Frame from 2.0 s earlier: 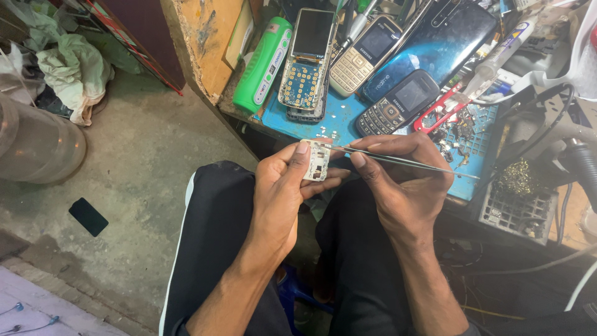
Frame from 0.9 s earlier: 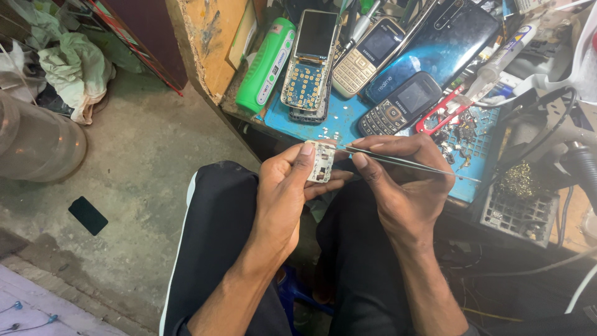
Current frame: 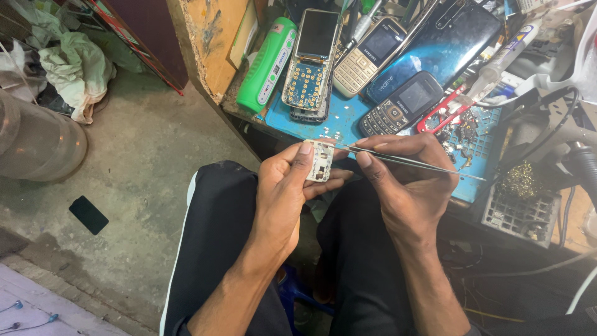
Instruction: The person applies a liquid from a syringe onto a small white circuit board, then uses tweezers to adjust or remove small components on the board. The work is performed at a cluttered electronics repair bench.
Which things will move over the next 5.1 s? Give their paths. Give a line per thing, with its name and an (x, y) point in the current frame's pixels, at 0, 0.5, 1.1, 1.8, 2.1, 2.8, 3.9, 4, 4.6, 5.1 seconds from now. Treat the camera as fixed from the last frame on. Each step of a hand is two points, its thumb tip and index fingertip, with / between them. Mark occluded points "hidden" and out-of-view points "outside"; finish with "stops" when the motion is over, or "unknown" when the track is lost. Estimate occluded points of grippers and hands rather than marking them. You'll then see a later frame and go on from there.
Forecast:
small white circuit board: (318, 161) (319, 161) (319, 161) (317, 160) (317, 160) (317, 161) (311, 158) (311, 158) (307, 161) (306, 161)
metal tweezers: (409, 163) (409, 164) (409, 163) (408, 162) (408, 162) (410, 162) (420, 160) (420, 160) (427, 160) (409, 157)
left hand: (308, 142)/(340, 146) (308, 143)/(340, 148) (308, 143)/(339, 147) (306, 142)/(338, 146) (307, 141)/(338, 145) (306, 142)/(338, 146) (287, 137)/(327, 140) (285, 139)/(325, 140) (289, 150)/(320, 145) (288, 148)/(320, 144)
right hand: (362, 156)/(380, 151) (361, 156)/(378, 151) (359, 155)/(377, 150) (362, 156)/(379, 152) (362, 156)/(379, 152) (366, 155)/(381, 151) (379, 150)/(394, 144) (379, 149)/(394, 143) (383, 148)/(398, 141) (367, 145)/(381, 139)

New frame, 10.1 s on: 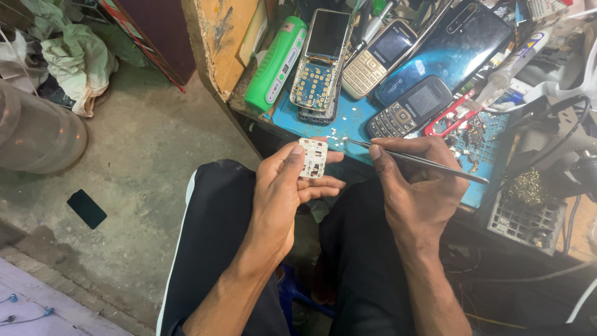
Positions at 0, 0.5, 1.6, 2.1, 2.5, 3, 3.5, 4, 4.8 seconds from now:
left hand: (295, 144)/(325, 142) (295, 143)/(325, 141) (296, 144)/(326, 143) (295, 145)/(327, 144) (296, 143)/(326, 141) (293, 139)/(323, 133) stops

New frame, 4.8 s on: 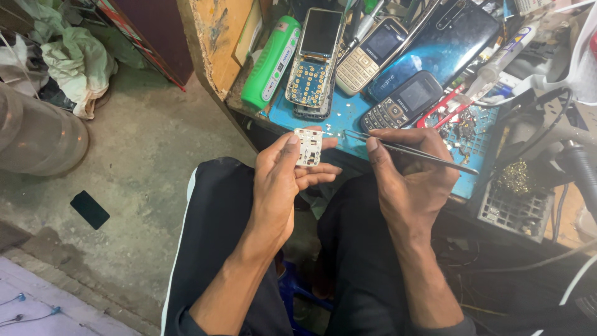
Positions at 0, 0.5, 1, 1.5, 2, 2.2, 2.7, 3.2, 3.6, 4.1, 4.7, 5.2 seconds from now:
metal tweezers: (410, 152) (413, 153) (411, 153) (425, 151) (410, 155) stops
left hand: (291, 133)/(321, 129) (292, 134)/(321, 129) (292, 133)/(321, 129) (295, 133)/(323, 131) (302, 134)/(331, 137) (302, 135)/(332, 139) stops
right hand: (371, 139)/(383, 135) (373, 139)/(386, 137) (371, 138)/(383, 139) (384, 137)/(397, 137) (369, 146)/(380, 143) (370, 145)/(380, 144) (364, 147)/(374, 146) (368, 149)/(379, 144) stops

